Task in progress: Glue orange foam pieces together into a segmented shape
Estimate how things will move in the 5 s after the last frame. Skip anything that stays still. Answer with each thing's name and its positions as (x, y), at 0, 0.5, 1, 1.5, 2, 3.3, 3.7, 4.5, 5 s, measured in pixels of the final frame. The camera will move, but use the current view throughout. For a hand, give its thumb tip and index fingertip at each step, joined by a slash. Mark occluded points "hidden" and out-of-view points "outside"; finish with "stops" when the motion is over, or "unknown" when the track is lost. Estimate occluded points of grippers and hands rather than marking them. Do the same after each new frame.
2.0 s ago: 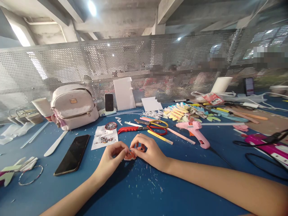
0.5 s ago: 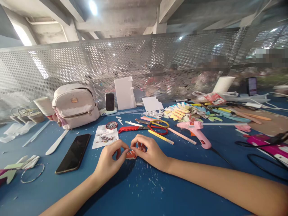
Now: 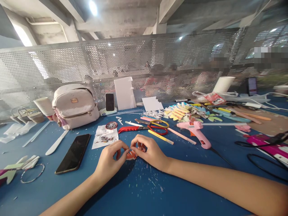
left hand: (127, 149)/(128, 154) (127, 150)/(128, 155) (128, 150)/(129, 155) (127, 151)/(129, 157) (129, 150)/(129, 157) (129, 145)/(128, 148) (128, 144)/(126, 148) (128, 144)/(126, 149) (125, 141)/(125, 146)
right hand: (131, 147)/(133, 149) (131, 147)/(133, 149) (130, 146)/(133, 149) (131, 147)/(133, 150) (131, 147)/(133, 150) (132, 148)/(132, 146) (138, 127)/(133, 133) (146, 121)/(147, 122) (153, 127)/(152, 123)

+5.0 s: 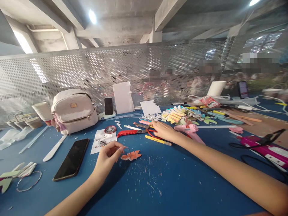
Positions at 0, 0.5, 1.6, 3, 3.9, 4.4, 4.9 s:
scissors with red and yellow handles: (149, 129) (149, 122) (139, 144) (137, 145) (138, 141) stops
left hand: (124, 145)/(123, 150) (119, 142)/(120, 144) (118, 144)/(120, 148) (120, 148)/(122, 152) (126, 147)/(125, 152) (130, 153)/(129, 159) (130, 154)/(129, 154)
right hand: (151, 130)/(150, 126) (147, 122)/(150, 120) (136, 150)/(142, 139) (136, 151)/(144, 143) (141, 143)/(141, 138) (129, 156)/(131, 155) (131, 151)/(132, 153)

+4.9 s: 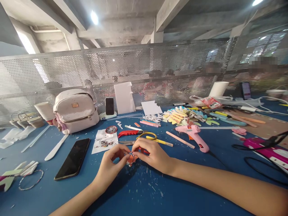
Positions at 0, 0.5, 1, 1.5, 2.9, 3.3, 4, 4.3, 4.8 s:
orange segmented foam fish with cord loop: (131, 160) (132, 159) (132, 160) (132, 161) (133, 161) (134, 162) (129, 154) (132, 156) (138, 163)
left hand: (131, 154)/(130, 155) (130, 153)/(129, 156) (130, 154)/(130, 157) (131, 154)/(130, 157) (131, 154)/(131, 158) (135, 158)/(135, 158) (127, 149)/(130, 140) (132, 155)/(133, 140) (131, 155)/(137, 143)
right hand: (132, 152)/(133, 154) (132, 153)/(133, 152) (132, 153)/(133, 154) (133, 152)/(134, 154) (134, 151)/(136, 157) (136, 138)/(138, 140) (141, 131)/(140, 132) (140, 133)/(140, 133) (137, 134)/(140, 131)

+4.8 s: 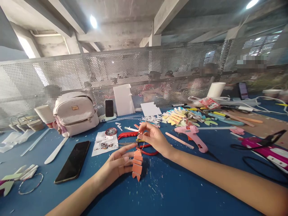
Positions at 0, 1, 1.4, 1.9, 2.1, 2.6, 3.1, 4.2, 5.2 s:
orange segmented foam fish with cord loop: (137, 164) (135, 172) (134, 168) (136, 174) (136, 175) (136, 177) (134, 175) hidden (130, 167)
left hand: (130, 157)/(136, 145) (135, 166)/(142, 155) (132, 166)/(137, 152) (131, 165)/(136, 160) (132, 164)/(137, 160) (132, 164)/(138, 159) (134, 167)/(136, 163) (134, 170)/(138, 155) (131, 157)/(134, 154)
right hand: (136, 135)/(140, 132) (134, 140)/(131, 141) (88, 163)/(91, 156) (64, 178)/(72, 167) (66, 180)/(71, 173) (76, 168)/(80, 166) (66, 169)/(83, 141) (66, 175)/(84, 139) (93, 142)/(89, 144)

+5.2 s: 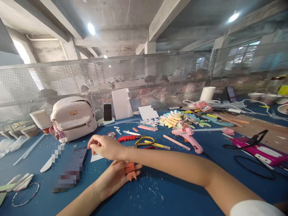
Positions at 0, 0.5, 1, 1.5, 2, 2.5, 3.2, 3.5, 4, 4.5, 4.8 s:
orange segmented foam fish with cord loop: (130, 170) (126, 161) (123, 162) (131, 164) (127, 163) (132, 136) (125, 140) (124, 140) (118, 138) (125, 127) (137, 140)
left hand: (131, 160)/(134, 158) (129, 152)/(134, 156) (127, 150)/(131, 152) (133, 159)/(138, 157) (134, 141)/(139, 144) (129, 120)/(129, 121) (120, 116)/(122, 115) (117, 115)/(121, 115) (108, 112)/(113, 114) (121, 116)/(125, 118) (126, 117)/(129, 114)
right hand: (93, 147)/(89, 149) (127, 151)/(126, 150) (135, 142)/(133, 136) (133, 137)/(128, 134) (125, 136)/(118, 131) (125, 118)/(119, 120) (121, 137)/(121, 136) (120, 140)/(119, 138) (119, 140)/(116, 140) (123, 130)/(121, 129) (127, 124)/(129, 127)

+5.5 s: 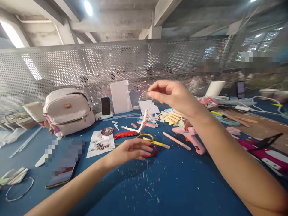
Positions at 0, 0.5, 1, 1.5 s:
orange segmented foam fish with cord loop: (144, 122) (160, 114) (172, 112) (176, 114)
left hand: (148, 151)/(152, 144) (135, 172)/(140, 171) (123, 179)/(129, 178) (125, 181)/(132, 180)
right hand: (147, 95)/(148, 97) (163, 95)/(165, 96) (175, 96)/(180, 97) (174, 98)/(175, 96)

